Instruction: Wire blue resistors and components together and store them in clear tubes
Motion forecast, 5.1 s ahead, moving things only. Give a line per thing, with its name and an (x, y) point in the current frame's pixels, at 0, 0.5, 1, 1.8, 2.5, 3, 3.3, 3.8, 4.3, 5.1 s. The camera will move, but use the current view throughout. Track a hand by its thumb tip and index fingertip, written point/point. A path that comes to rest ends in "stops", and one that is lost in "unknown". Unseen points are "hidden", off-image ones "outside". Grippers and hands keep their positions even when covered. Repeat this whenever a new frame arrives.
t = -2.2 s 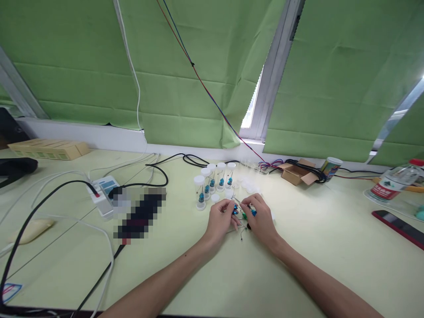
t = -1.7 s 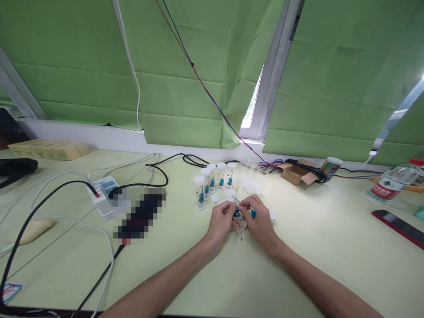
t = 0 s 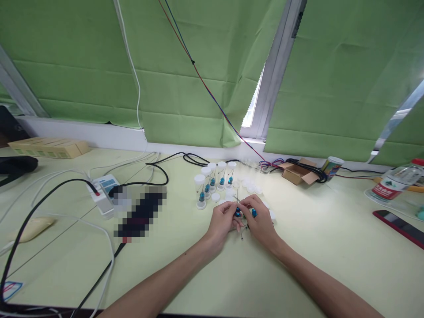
right hand: (242, 204)/(240, 210) (244, 203)/(241, 210) (245, 203)/(244, 212) (244, 203)/(243, 212) (243, 203)/(242, 211) (242, 204)/(241, 211) (242, 204)/(241, 212) (257, 193)/(255, 197) (252, 200)/(248, 199) (247, 208)/(246, 212)

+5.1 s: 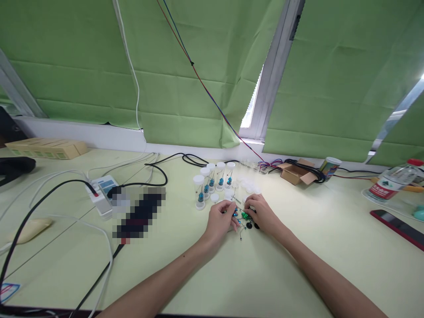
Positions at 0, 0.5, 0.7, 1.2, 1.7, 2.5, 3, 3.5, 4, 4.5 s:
small resistor with thin leads: hidden hidden hidden hidden (247, 195) (239, 199) (238, 198) (238, 199) (241, 200) (242, 200)
right hand: (246, 209)/(245, 213) (247, 209)/(246, 212) (248, 209)/(246, 211) (248, 206)/(247, 210) (249, 198)/(248, 203) (249, 203)/(241, 203) (247, 204)/(239, 201) (245, 204)/(239, 201) (249, 198)/(243, 204) (247, 197)/(245, 206)

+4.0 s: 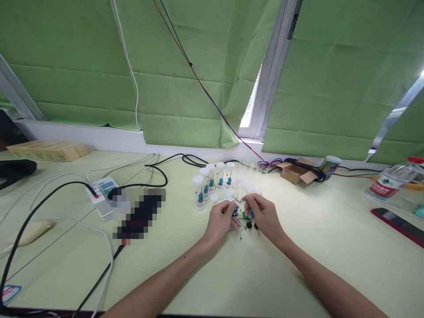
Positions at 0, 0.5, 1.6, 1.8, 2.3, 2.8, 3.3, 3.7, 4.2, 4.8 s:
left hand: (238, 200)/(238, 211) (241, 203)/(240, 215) (242, 206)/(243, 219) (243, 206)/(243, 219) (242, 205)/(241, 216) (240, 204)/(240, 214) stops
right hand: (249, 198)/(243, 204) (247, 197)/(244, 206) (244, 199)/(244, 210) (244, 200)/(245, 211) (244, 202)/(242, 213) (242, 207)/(240, 217) (241, 209)/(235, 216) (241, 208)/(236, 216) (240, 210)/(235, 206) (240, 212)/(234, 210)

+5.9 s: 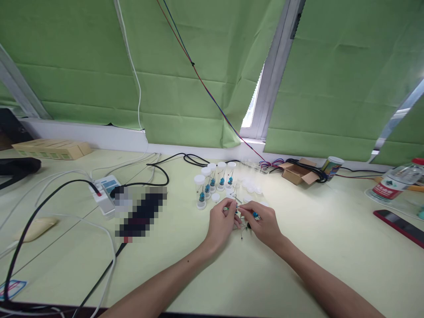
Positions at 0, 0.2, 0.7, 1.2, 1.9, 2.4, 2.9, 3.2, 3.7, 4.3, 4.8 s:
left hand: (238, 201)/(239, 209) (239, 201)/(239, 208) (242, 203)/(240, 202) (242, 203)/(238, 201) (242, 206)/(238, 205) (242, 207)/(239, 204) (242, 208)/(241, 205) (242, 208)/(243, 208) (244, 207)/(242, 207) (240, 202)/(237, 204) (242, 204)/(238, 203)
right hand: (243, 209)/(241, 214) (244, 207)/(242, 213) (247, 203)/(245, 209) (247, 203)/(247, 210) (244, 200)/(248, 211) (245, 199)/(248, 210) (245, 199)/(249, 210) (245, 199)/(250, 210) (245, 199)/(249, 208) (246, 199)/(247, 199) (248, 198)/(249, 203)

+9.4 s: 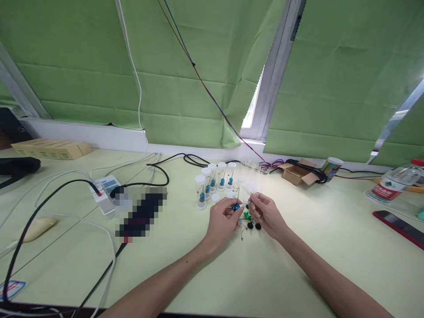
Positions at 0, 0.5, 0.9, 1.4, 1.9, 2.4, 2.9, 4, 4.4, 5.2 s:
right hand: (252, 194)/(252, 203) (251, 195)/(250, 200) (251, 197)/(248, 196) (251, 197)/(252, 203) (250, 197)/(254, 205) (251, 196)/(250, 198) (251, 197)/(247, 198) (251, 195)/(249, 198) (251, 197)/(247, 195) (250, 197)/(251, 204)

